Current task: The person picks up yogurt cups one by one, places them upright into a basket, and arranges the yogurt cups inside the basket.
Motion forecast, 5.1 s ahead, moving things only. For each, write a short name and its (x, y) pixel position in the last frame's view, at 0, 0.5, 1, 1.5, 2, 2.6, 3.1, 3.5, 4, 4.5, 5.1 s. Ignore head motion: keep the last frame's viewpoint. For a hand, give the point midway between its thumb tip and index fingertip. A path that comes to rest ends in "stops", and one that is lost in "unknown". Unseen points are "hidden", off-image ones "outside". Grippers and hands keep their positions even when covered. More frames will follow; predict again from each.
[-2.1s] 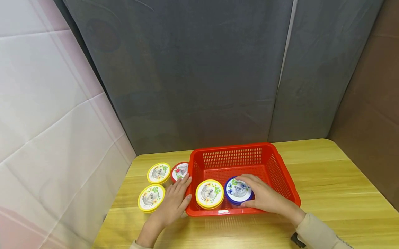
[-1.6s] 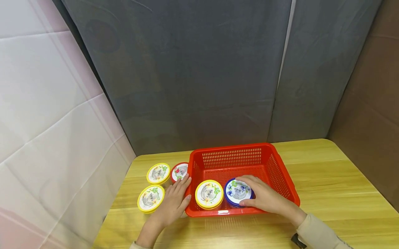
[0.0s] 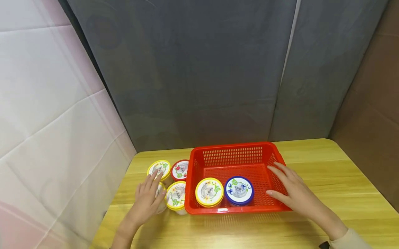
yellow-lidded yogurt cup: (158, 196) (158, 196) (158, 196) (154, 197) (148, 194) (150, 182) (157, 178) (169, 173) (178, 172) (184, 171) (194, 169)
left hand: (157, 181) (150, 188) (148, 191) (148, 191) (140, 188) (141, 178) (148, 173) (161, 168) (169, 167) (174, 166) (185, 165)
right hand: (256, 178) (267, 181) (270, 184) stops

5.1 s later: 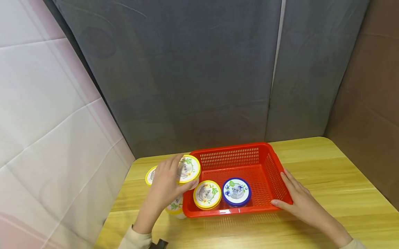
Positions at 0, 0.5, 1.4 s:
yellow-lidded yogurt cup: (187, 171) (194, 170) (210, 168)
left hand: (182, 168) (188, 167) (204, 165)

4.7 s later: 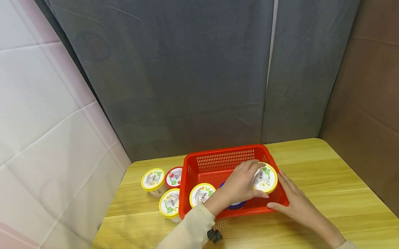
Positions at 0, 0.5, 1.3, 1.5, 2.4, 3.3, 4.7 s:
yellow-lidded yogurt cup: (264, 179) (264, 185) (264, 189) stops
left hand: (257, 179) (257, 184) (258, 188) (258, 188) (256, 187) (238, 182) (185, 184)

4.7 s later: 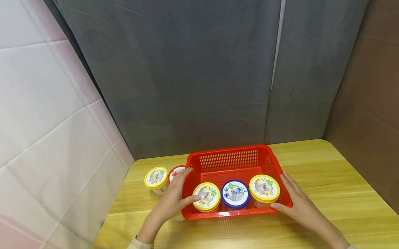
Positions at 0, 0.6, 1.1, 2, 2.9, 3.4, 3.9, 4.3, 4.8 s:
yellow-lidded yogurt cup: (174, 202) (174, 202) (174, 202) (174, 202) (160, 194) (161, 186) (167, 175) (167, 173) (173, 167)
left hand: (188, 182) (170, 192) (168, 199) (168, 200) (152, 190) (152, 183) (158, 172) (160, 169) (165, 164)

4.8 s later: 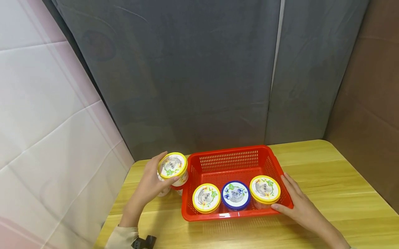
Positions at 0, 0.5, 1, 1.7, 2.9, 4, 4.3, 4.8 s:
yellow-lidded yogurt cup: (173, 168) (181, 165) (189, 163) (199, 161) (205, 168) (208, 172) stops
left hand: (165, 165) (173, 162) (182, 160) (192, 159) (198, 165) (201, 168) stops

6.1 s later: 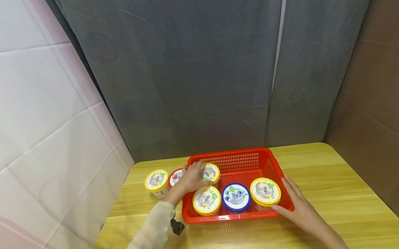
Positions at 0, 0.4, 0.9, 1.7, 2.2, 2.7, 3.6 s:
left hand: (200, 170) (200, 170) (190, 167) (176, 170) (163, 171) (154, 173) (149, 179)

